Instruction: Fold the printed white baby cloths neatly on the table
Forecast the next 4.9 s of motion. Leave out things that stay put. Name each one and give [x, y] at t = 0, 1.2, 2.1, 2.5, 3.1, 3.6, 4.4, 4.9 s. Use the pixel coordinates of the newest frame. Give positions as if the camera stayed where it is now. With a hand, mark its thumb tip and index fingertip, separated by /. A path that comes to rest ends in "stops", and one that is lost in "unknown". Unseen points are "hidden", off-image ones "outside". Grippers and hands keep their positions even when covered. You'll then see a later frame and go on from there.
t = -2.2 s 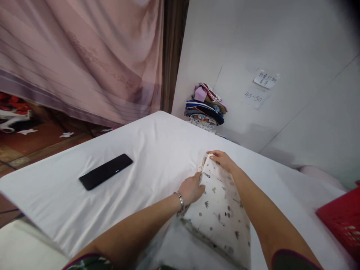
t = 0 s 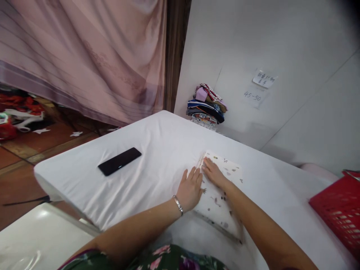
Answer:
left hand: [203, 190]/[204, 177] [208, 194]/[205, 177] [187, 182]/[188, 182] [180, 206]/[182, 204] [189, 204]/[188, 198] [189, 204]/[190, 200] [183, 202]/[182, 204] [188, 197]/[184, 199]
right hand: [203, 167]/[204, 158] [208, 165]/[211, 158] [210, 203]/[209, 189] [192, 213]/[190, 199] [201, 202]/[198, 196] [202, 203]/[198, 196] [195, 210]/[190, 200] [190, 216]/[188, 202]

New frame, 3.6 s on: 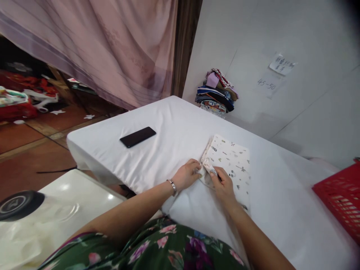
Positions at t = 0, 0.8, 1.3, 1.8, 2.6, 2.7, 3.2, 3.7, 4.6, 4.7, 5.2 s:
left hand: [201, 175]/[201, 173] [195, 173]/[194, 175] [200, 170]/[196, 172] [210, 159]/[203, 157] [217, 138]/[212, 140] [217, 138]/[212, 138] [215, 136]/[212, 137] [226, 144]/[225, 135] unknown
right hand: [213, 173]/[209, 169] [206, 180]/[202, 172] [202, 184]/[200, 174] [203, 183]/[199, 173] [236, 171]/[238, 166] [236, 172]/[238, 166] [236, 172]/[239, 166] [236, 170]/[238, 165] [228, 149]/[233, 144] [228, 148]/[233, 144] [221, 160]/[225, 152]

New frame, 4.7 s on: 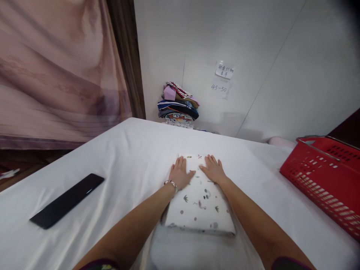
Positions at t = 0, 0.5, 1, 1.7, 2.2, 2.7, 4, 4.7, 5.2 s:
folded white printed baby cloth: [199, 191] [199, 191] [199, 191] [199, 191] [199, 191] [199, 191] [202, 191] [211, 195] [212, 196]
left hand: [194, 171]/[185, 159] [195, 168]/[186, 157] [200, 201]/[190, 181] [199, 203]/[191, 182] [189, 200]/[183, 180] [189, 202]/[183, 182] [188, 201]/[182, 182] [187, 205]/[189, 194] [185, 203]/[187, 203]
right hand: [201, 166]/[205, 158] [195, 185]/[199, 171] [201, 190]/[203, 177] [204, 229]/[205, 202] [212, 203]/[213, 187] [205, 169]/[211, 161] [221, 180]/[221, 178] [231, 196]/[230, 191] [225, 188]/[226, 176]

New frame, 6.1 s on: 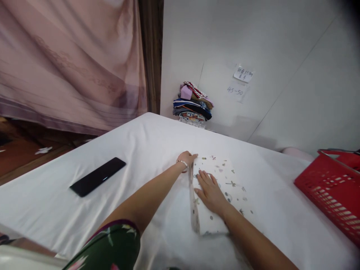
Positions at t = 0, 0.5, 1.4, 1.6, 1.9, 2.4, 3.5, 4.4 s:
folded white printed baby cloth: [217, 192] [217, 192] [217, 192] [217, 192] [217, 192] [219, 190] [237, 195] [233, 199]
left hand: [197, 155]/[193, 158] [193, 155]/[191, 157] [205, 163]/[203, 155] [204, 160]/[201, 152] [193, 183]/[202, 175] [196, 213]/[211, 211] [197, 175]/[203, 174] [208, 169]/[202, 169]
right hand: [196, 189]/[196, 175] [197, 192]/[194, 177] [193, 258]/[185, 223] [225, 234]/[216, 214] [259, 214]/[257, 203] [258, 211]/[256, 199] [241, 244]/[239, 218] [253, 182]/[253, 175]

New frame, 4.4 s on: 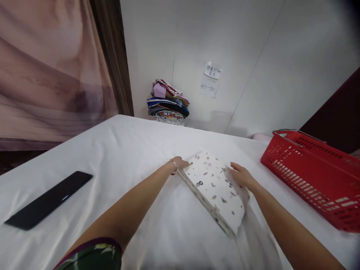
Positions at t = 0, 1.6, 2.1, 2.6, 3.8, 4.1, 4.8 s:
folded white printed baby cloth: [215, 187] [218, 177] [207, 186] [196, 194] [189, 200] stops
left hand: [189, 165]/[183, 166] [209, 144]/[207, 139] unknown
right hand: [229, 168]/[229, 162] [252, 174]/[244, 170] unknown

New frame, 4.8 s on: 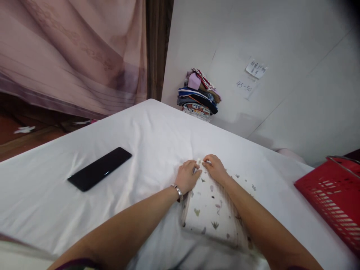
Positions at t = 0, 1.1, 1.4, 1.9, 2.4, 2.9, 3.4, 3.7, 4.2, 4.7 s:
left hand: [200, 171]/[200, 170] [191, 165]/[193, 158] [192, 166]/[193, 157] [192, 167]/[194, 158] [191, 168]/[193, 159] [193, 169]/[195, 158] [193, 168]/[195, 158] [194, 168]/[194, 157] [196, 168]/[195, 156] [197, 161]/[194, 150]
right hand: [204, 163]/[203, 163] [209, 161]/[208, 162] [209, 157]/[207, 158] [201, 162]/[198, 161] [205, 161]/[202, 159] [211, 166]/[204, 155] [203, 167]/[197, 162] [206, 166]/[199, 155] [213, 165]/[202, 153] [211, 164]/[199, 154]

